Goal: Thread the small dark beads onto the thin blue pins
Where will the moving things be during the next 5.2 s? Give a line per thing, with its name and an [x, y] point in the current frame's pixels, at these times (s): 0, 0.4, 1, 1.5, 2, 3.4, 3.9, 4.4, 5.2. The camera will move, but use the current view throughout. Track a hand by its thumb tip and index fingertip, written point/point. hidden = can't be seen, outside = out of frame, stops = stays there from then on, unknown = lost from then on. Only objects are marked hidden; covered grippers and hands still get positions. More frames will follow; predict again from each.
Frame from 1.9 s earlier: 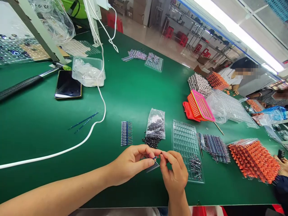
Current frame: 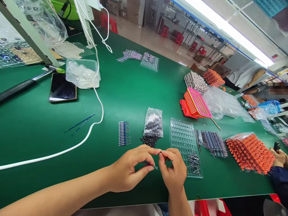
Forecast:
strip of thin blue pins: [150, 165] [149, 162] [147, 162] [146, 161] [145, 161] [146, 160] [147, 160] [147, 166] [150, 163]
small dark bead: [161, 152] [158, 150] [158, 152] [159, 151] [158, 150] [156, 151] [160, 151] [159, 159] [159, 162]
left hand: [151, 166]/[156, 168] [150, 163]/[155, 165] [150, 163]/[154, 165] [150, 163]/[154, 166] [151, 161]/[151, 162] [152, 156]/[150, 157] [153, 154]/[151, 153] [154, 159]/[151, 156] [156, 162]/[153, 161]
right hand: [163, 155]/[161, 154] [161, 155]/[158, 152] [160, 155]/[158, 156] [162, 155]/[160, 153] [161, 154]/[159, 151] [159, 155]/[157, 152] [162, 154]/[160, 153] [161, 162]/[158, 162] [160, 166]/[159, 164]

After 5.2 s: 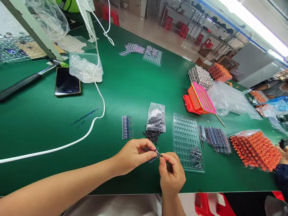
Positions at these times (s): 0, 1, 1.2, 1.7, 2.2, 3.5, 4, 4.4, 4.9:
strip of thin blue pins: [152, 155] [151, 156] [151, 156] [150, 156] [148, 162] [145, 164] stops
left hand: [158, 155]/[156, 154] [158, 156]/[156, 154] [158, 155]/[156, 154] [157, 154]/[155, 155] [157, 155]/[155, 154] [156, 155]/[152, 153] [156, 156]/[153, 156] [157, 156]/[155, 156] [157, 158]/[155, 162]

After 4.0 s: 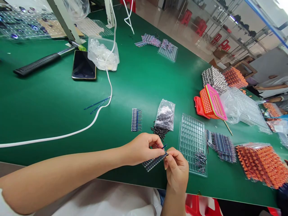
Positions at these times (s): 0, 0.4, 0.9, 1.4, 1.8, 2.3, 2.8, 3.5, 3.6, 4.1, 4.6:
strip of thin blue pins: [154, 160] [154, 159] [156, 160] [156, 162] [155, 163] [155, 163] [154, 163] [160, 153] [160, 153] [157, 153] [158, 148]
small dark bead: [167, 154] [167, 155] [166, 157] [166, 159] [165, 159] [164, 160] [164, 161] [167, 152] [167, 151] [172, 154] [205, 158]
single thin blue pin: hidden hidden hidden hidden hidden hidden hidden [164, 150] [165, 149] [167, 152] [202, 158]
left hand: [166, 154]/[162, 153] [166, 154]/[163, 153] [166, 156]/[163, 159] [165, 157]/[163, 161] [164, 157]/[161, 161] [163, 159]/[160, 163] [164, 158]/[160, 162] [165, 154]/[165, 152] [165, 152]/[164, 154] [166, 148]/[162, 152] [166, 144]/[162, 147]
right hand: [168, 155]/[167, 155] [168, 155]/[167, 156] [167, 159]/[166, 157] [166, 159]/[165, 159] [165, 159]/[165, 159] [164, 160]/[164, 161] [164, 160]/[163, 160] [169, 153]/[167, 152] [169, 153]/[168, 150] [177, 156]/[173, 157] [207, 162]/[206, 159]

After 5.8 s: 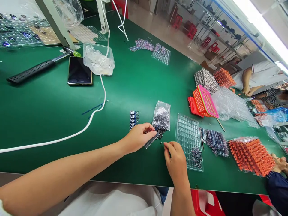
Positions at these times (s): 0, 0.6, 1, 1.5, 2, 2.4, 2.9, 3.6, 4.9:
strip of thin blue pins: [151, 139] [151, 141] [156, 146] [159, 149] [161, 151] [161, 152] [159, 150] [163, 154] [161, 152]
small dark bead: [161, 143] [160, 143] [164, 144] [168, 145] [169, 145] [168, 144] [170, 146] [171, 146] [168, 145]
left hand: [158, 133]/[156, 135] [159, 134]/[156, 137] [161, 143]/[161, 144] [164, 150]/[163, 151] [166, 148]/[161, 148] [167, 146]/[161, 147] [163, 151]/[164, 153] [161, 154]/[169, 157] [166, 149]/[161, 150]
right hand: [167, 147]/[163, 143] [163, 144]/[160, 144] [167, 147]/[163, 147] [169, 149]/[168, 146] [170, 150]/[171, 147] [168, 150]/[169, 145] [169, 149]/[171, 148] [171, 150]/[171, 149] [169, 149]/[169, 146]

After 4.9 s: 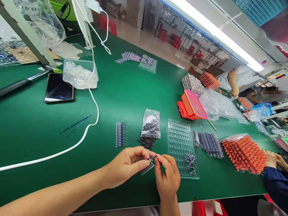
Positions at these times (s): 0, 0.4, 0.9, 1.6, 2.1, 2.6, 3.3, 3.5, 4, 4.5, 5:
right hand: [158, 160]/[157, 157] [157, 162]/[154, 159] [159, 162]/[157, 161] [157, 162]/[155, 159] [156, 162]/[155, 160] [157, 162]/[155, 159] [158, 164]/[156, 162] stops

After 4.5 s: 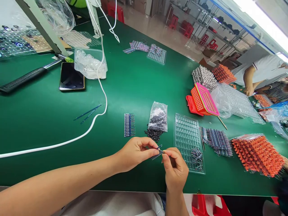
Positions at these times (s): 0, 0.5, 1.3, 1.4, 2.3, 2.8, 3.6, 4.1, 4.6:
strip of thin blue pins: [155, 154] [154, 156] [150, 162] [150, 162] [150, 161] [151, 159] [150, 161] stops
small dark bead: [163, 152] [162, 152] [162, 154] [162, 154] [161, 154] [161, 156] stops
left hand: [160, 153]/[159, 152] [160, 153]/[158, 152] [159, 154]/[156, 154] [159, 154]/[156, 154] [158, 153]/[156, 154] [158, 155]/[156, 157] [159, 155]/[156, 155] [159, 155]/[157, 157] [159, 156]/[156, 159]

